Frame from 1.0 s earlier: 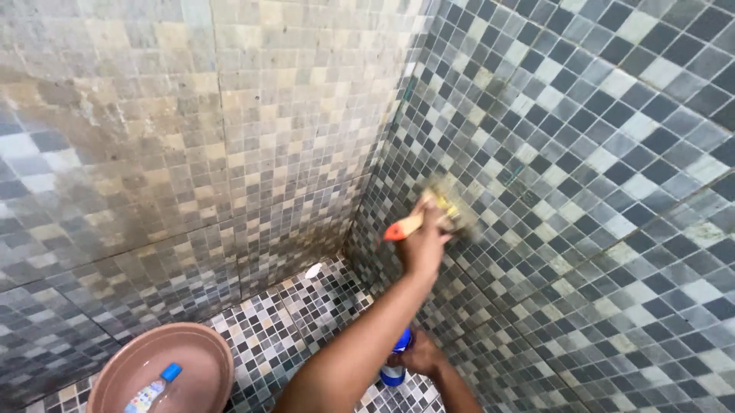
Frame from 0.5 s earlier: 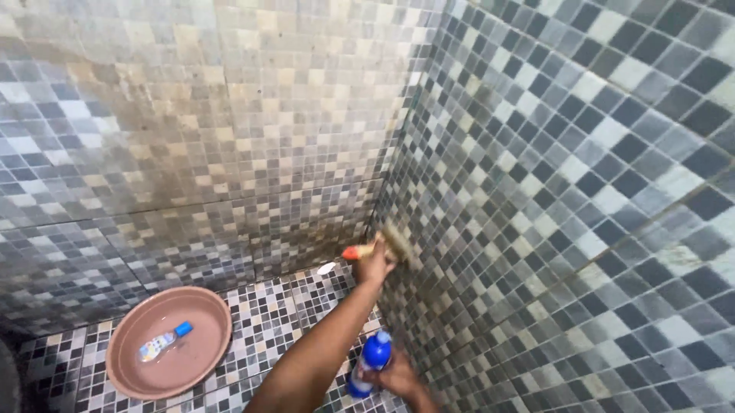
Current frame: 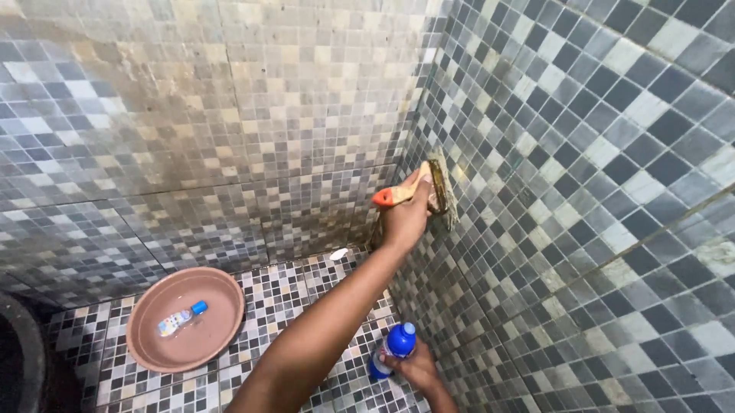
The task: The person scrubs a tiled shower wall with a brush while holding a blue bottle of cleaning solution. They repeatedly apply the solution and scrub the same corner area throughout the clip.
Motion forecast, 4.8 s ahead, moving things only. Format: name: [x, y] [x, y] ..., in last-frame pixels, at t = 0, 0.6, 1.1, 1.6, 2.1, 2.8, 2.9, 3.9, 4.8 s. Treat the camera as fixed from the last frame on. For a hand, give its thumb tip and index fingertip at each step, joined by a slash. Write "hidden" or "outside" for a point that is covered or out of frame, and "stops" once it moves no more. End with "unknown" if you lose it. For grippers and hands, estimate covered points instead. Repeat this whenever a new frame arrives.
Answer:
wooden brush with orange handle tip: [418, 188] [390, 262] [385, 206] [387, 213] [378, 264] [421, 196] [407, 210] [390, 251] [395, 244]
blue cleaning solution bottle: [393, 350] [405, 353] [389, 336] [394, 338] [387, 343] [385, 351] [384, 353] [379, 366] [376, 362]
left hand: [423, 185]/[416, 172] [394, 256]/[393, 265] [387, 201]/[384, 193] [391, 209]/[393, 212] [382, 257]/[378, 267] [422, 190]/[415, 177] [408, 209]/[404, 197] [397, 244]/[398, 247] [401, 239]/[399, 242]
right hand: [380, 358]/[391, 337] [390, 360]/[403, 340] [377, 345]/[389, 323] [381, 345]/[393, 326] [376, 354]/[386, 333] [372, 362]/[384, 333] [373, 367]/[383, 337] [365, 366]/[379, 350] [384, 337]/[376, 354]

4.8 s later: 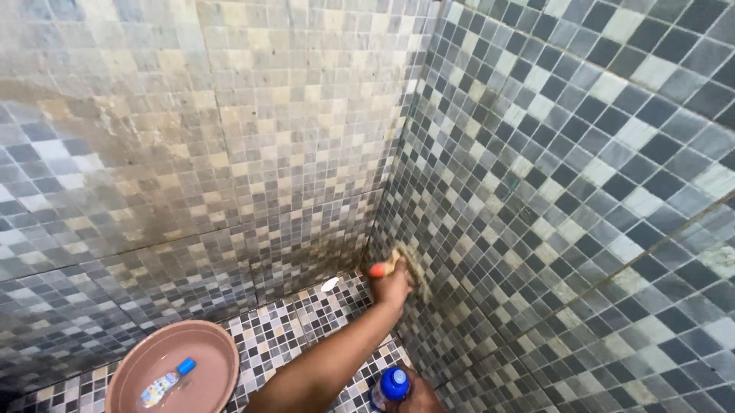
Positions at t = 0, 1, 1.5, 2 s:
wooden brush with orange handle tip: [397, 266] [405, 236] [395, 267] [415, 243]
left hand: [402, 261]/[400, 264] [412, 230]/[403, 227] [401, 262]/[396, 257] [422, 244]/[418, 229]

